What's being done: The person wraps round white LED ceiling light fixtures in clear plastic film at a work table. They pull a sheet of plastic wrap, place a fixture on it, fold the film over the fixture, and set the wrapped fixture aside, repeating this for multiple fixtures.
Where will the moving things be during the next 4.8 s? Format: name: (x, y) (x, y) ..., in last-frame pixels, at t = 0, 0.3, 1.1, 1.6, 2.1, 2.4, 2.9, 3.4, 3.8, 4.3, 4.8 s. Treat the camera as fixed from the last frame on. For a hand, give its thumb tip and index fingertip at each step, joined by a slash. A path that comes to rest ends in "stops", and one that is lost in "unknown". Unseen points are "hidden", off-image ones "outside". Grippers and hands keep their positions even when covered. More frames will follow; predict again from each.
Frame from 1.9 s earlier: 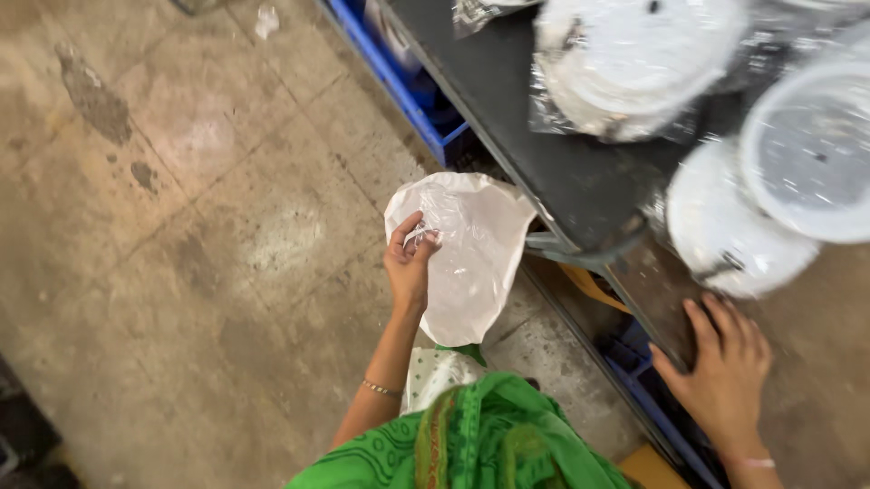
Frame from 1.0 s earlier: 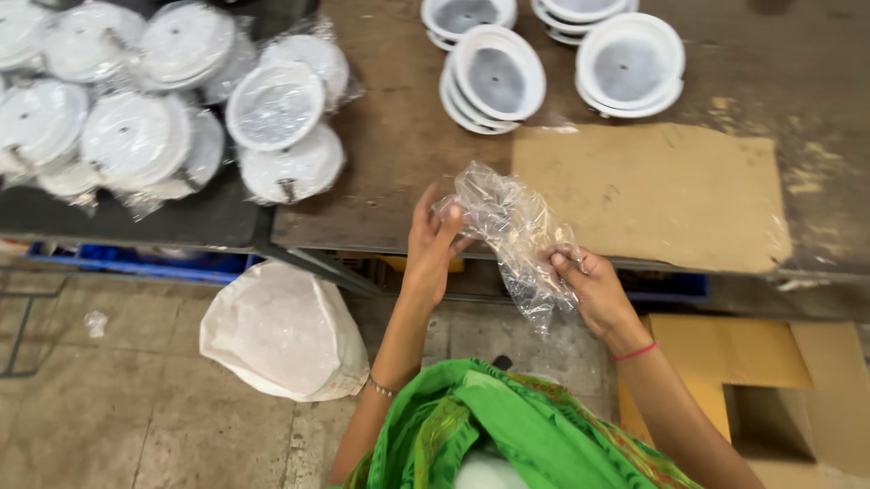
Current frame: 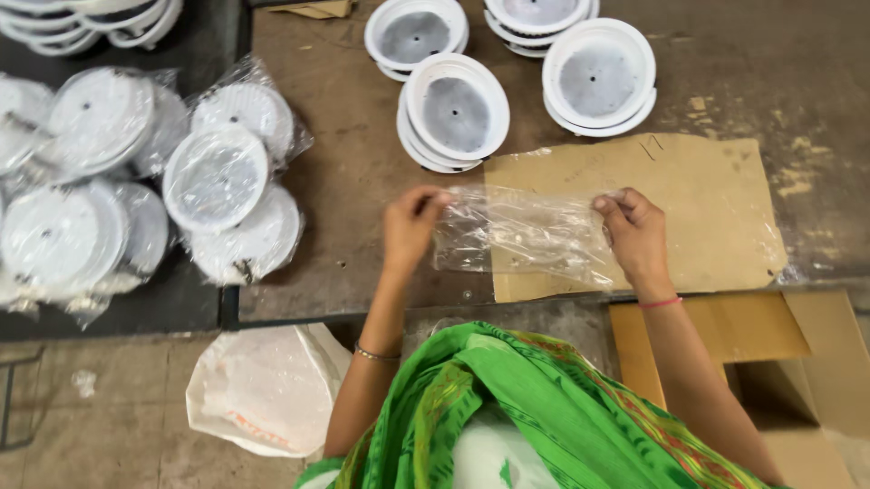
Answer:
clear plastic bag: (523, 235) (502, 236) (540, 250) (539, 249) (518, 234) (518, 232) (520, 220) (509, 221) (487, 224) (565, 218) (607, 205)
round white light fixture: (600, 72) (600, 72) (600, 72) (600, 72) (600, 72) (600, 72) (600, 72) (579, 76) (659, 79) (669, 222) (598, 207)
left hand: (451, 200)/(449, 194) (426, 198)/(426, 201) (461, 227)/(434, 210) (479, 244)/(475, 241) (439, 203)/(433, 208) (453, 195)/(436, 188) (607, 241)/(544, 194) (580, 244)/(549, 193) (543, 232)/(536, 186) (631, 215)/(618, 190) (717, 252)/(714, 220)
right hand: (593, 201)/(594, 210) (615, 202)/(614, 205) (584, 267)/(561, 268) (525, 286)/(508, 205) (555, 287)/(553, 192) (552, 286)/(562, 197) (607, 221)/(593, 198) (618, 65)/(630, 60) (702, 65)/(712, 62) (698, 215)/(704, 219) (660, 237)/(635, 230)

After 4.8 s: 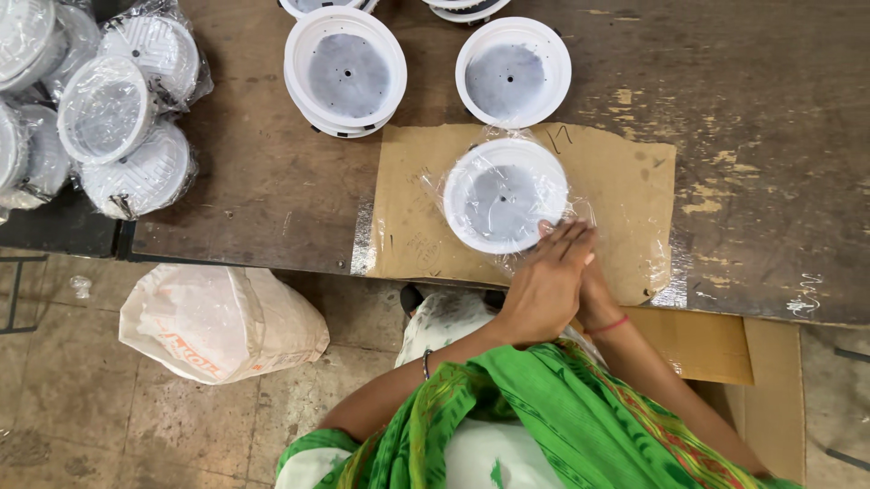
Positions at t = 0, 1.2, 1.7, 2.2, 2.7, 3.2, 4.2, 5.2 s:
clear plastic bag: (503, 194) (494, 203) (486, 201) (428, 178) (453, 183) (445, 188) (427, 197) (441, 207)
round white light fixture: (504, 196) (450, 220) (452, 219) (420, 217) (434, 217) (434, 222) (423, 219) (434, 229)
left hand: (581, 261)/(588, 227) (428, 208)/(383, 158) (490, 178)/(489, 170) (422, 190)/(437, 174) (428, 187)/(437, 156) (433, 165)/(439, 147) (413, 199)/(409, 186) (430, 190)/(449, 178)
right hand: (573, 237)/(554, 225) (585, 252)/(579, 253) (503, 238)/(502, 230) (488, 173)/(494, 162) (535, 176)/(528, 158) (475, 193)/(462, 173) (462, 194)/(459, 185) (473, 193)/(469, 186)

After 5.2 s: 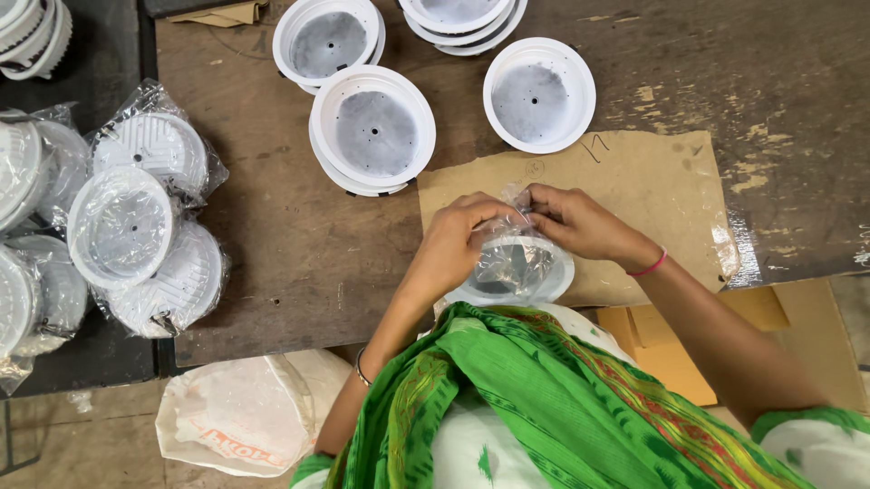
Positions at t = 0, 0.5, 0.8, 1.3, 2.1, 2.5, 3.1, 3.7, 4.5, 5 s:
clear plastic bag: (514, 247) (514, 250) (527, 256) (535, 260) (539, 257) (536, 261) (531, 259) (530, 246) (806, 75) (806, 75)
round white light fixture: (511, 270) (510, 271) (518, 272) (522, 273) (527, 268) (526, 270) (523, 270) (527, 253) (818, 86) (818, 86)
left hand: (498, 232)/(519, 217) (521, 230)/(515, 208) (501, 242)/(528, 220) (529, 235)/(530, 224) (525, 257)/(525, 221) (514, 255)/(534, 214) (518, 234)/(513, 224) (530, 223)/(511, 220) (490, 261)/(475, 237) (476, 316)/(466, 296)

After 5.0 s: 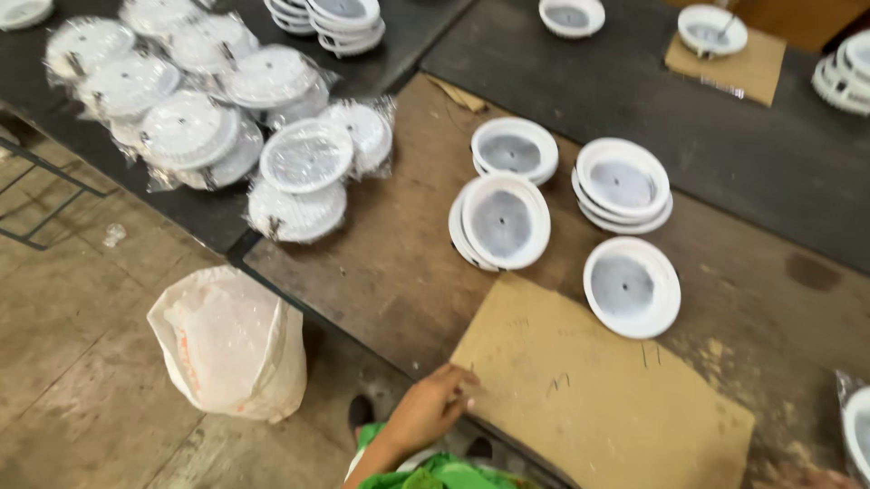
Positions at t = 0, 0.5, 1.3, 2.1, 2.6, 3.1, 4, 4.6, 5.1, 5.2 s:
clear plastic bag: hidden hidden hidden (222, 271) (484, 380) (570, 486) (524, 341) (522, 349) (520, 341) (514, 340)
left hand: (470, 404)/(474, 382) (338, 374)/(334, 371) (299, 360)/(304, 359) (213, 299)/(207, 277) (421, 378)/(457, 334) outside (453, 300)/(446, 293) (533, 360)/(547, 315) (560, 442)/(559, 363) (550, 429)/(558, 362)
right hand: (819, 432)/(826, 435) (365, 331)/(370, 300) (359, 331)/(365, 278) (260, 321)/(288, 240) (523, 438)/(524, 424) (513, 424)/(577, 374) (504, 413)/(572, 359) (571, 460)/(607, 430) (628, 348)/(625, 324) (627, 336)/(623, 316)

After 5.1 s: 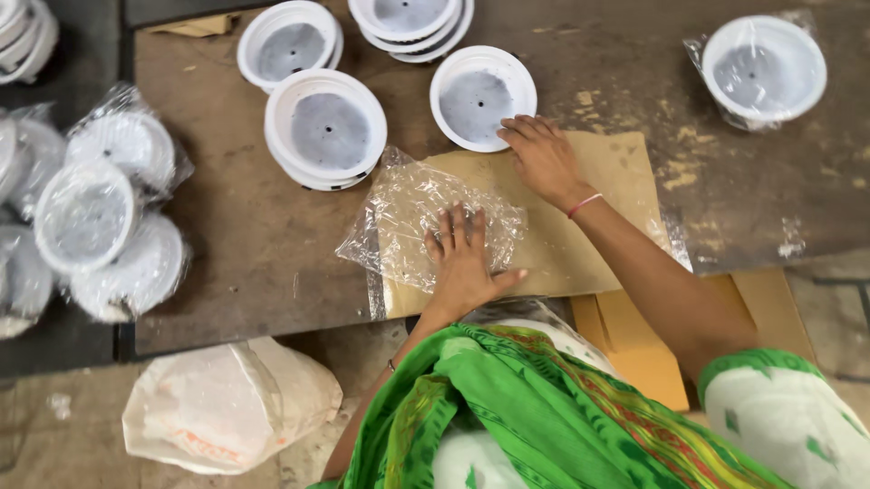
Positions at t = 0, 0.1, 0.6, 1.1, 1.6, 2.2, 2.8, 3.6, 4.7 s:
clear plastic bag: (432, 221) (429, 224) (421, 225) (452, 207) (476, 208) (508, 227) (511, 206) (491, 222) (502, 235)
round white light fixture: (483, 99) (482, 98) (575, 165) (546, 259) (528, 245) (503, 218) (502, 209) (498, 257) (501, 260)
left hand: (516, 272)/(476, 213) (504, 269)/(476, 212) (487, 224)/(478, 200) (537, 231)/(530, 204) (571, 243)/(569, 213) (513, 314)/(514, 224) (515, 242)/(531, 210) (459, 174)/(481, 184) (481, 216)/(487, 200)
right hand: (521, 156)/(507, 136) (515, 145)/(501, 131) (621, 124)/(614, 119) (585, 208)/(567, 219) (579, 253)/(561, 234) (551, 233)/(540, 211) (612, 241)/(598, 226) (523, 213)/(495, 193) (509, 217)/(506, 218)

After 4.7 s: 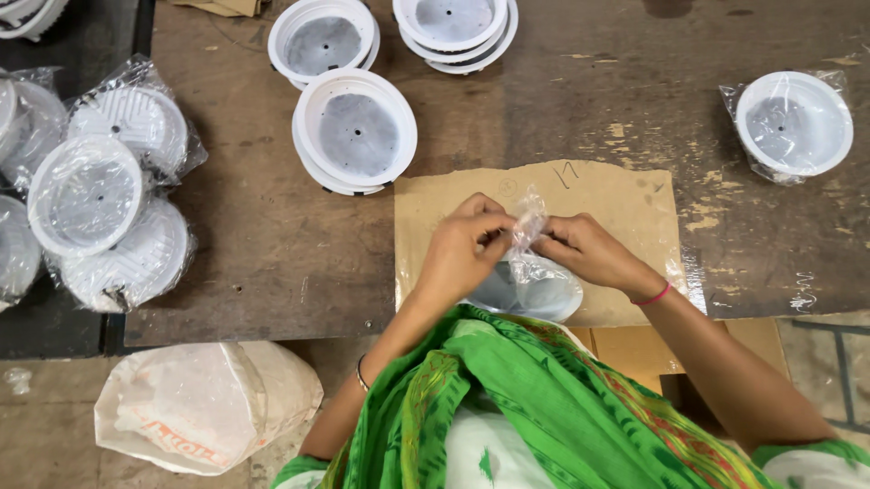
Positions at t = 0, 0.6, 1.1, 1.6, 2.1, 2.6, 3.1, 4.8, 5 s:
clear plastic bag: (526, 261) (531, 263) (517, 264) (515, 269) (516, 273) (522, 276) (554, 254) hidden hidden
round white light fixture: (525, 288) (525, 282) (512, 283) (512, 282) (515, 279) (518, 281) (553, 258) hidden hidden
left hand: (510, 241)/(517, 225) (533, 282)/(519, 232) (516, 232)/(504, 200) (497, 236)/(517, 230) (489, 239)/(511, 237) (516, 259)/(507, 243) (542, 222)/(518, 161) (327, 363)/(318, 346) (279, 377)/(275, 374)
right hand: (533, 243)/(528, 242) (542, 238)/(523, 208) (530, 239)/(518, 212) (534, 243)/(521, 218) (550, 247)/(526, 240) (538, 244)/(525, 227) (578, 225)/(583, 207) (469, 233)/(470, 221) (336, 310)/(326, 292)

